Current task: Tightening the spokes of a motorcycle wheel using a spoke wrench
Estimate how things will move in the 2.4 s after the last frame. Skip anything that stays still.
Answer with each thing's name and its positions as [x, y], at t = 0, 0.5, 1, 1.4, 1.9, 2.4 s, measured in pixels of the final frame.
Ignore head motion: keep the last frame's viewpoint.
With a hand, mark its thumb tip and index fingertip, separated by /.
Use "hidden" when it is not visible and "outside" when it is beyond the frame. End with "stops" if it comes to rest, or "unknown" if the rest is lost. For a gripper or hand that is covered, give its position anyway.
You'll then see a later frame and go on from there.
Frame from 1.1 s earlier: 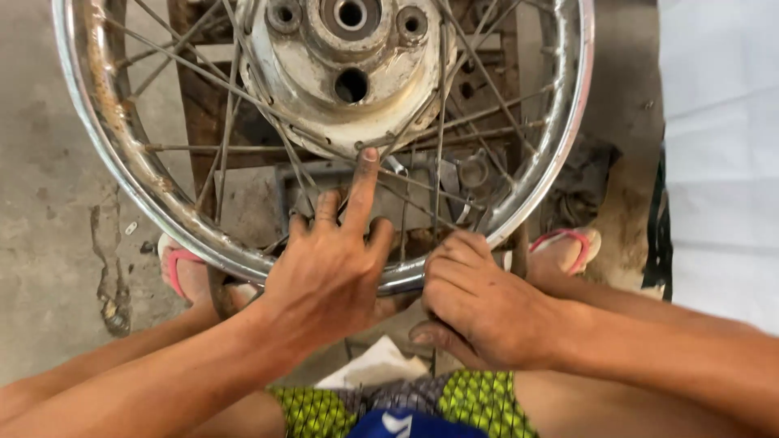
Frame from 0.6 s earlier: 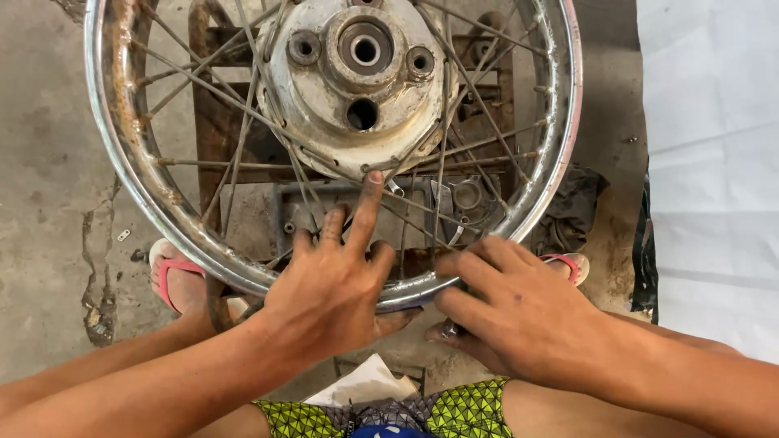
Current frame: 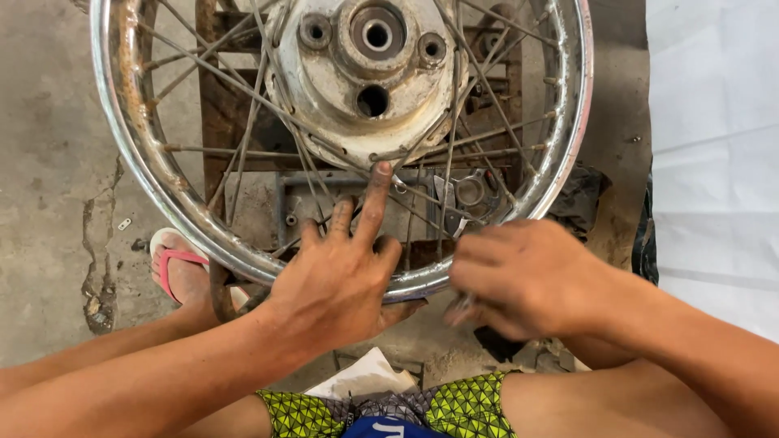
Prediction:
slim metal spoke wrench: [464, 302] [545, 158] [537, 165] [524, 164] [502, 241] [529, 220]
right hand: [466, 278]/[473, 260] [565, 122]/[557, 105] [553, 136]/[551, 118] [540, 137]/[545, 107] [500, 282]/[504, 250] [582, 235]/[581, 207]

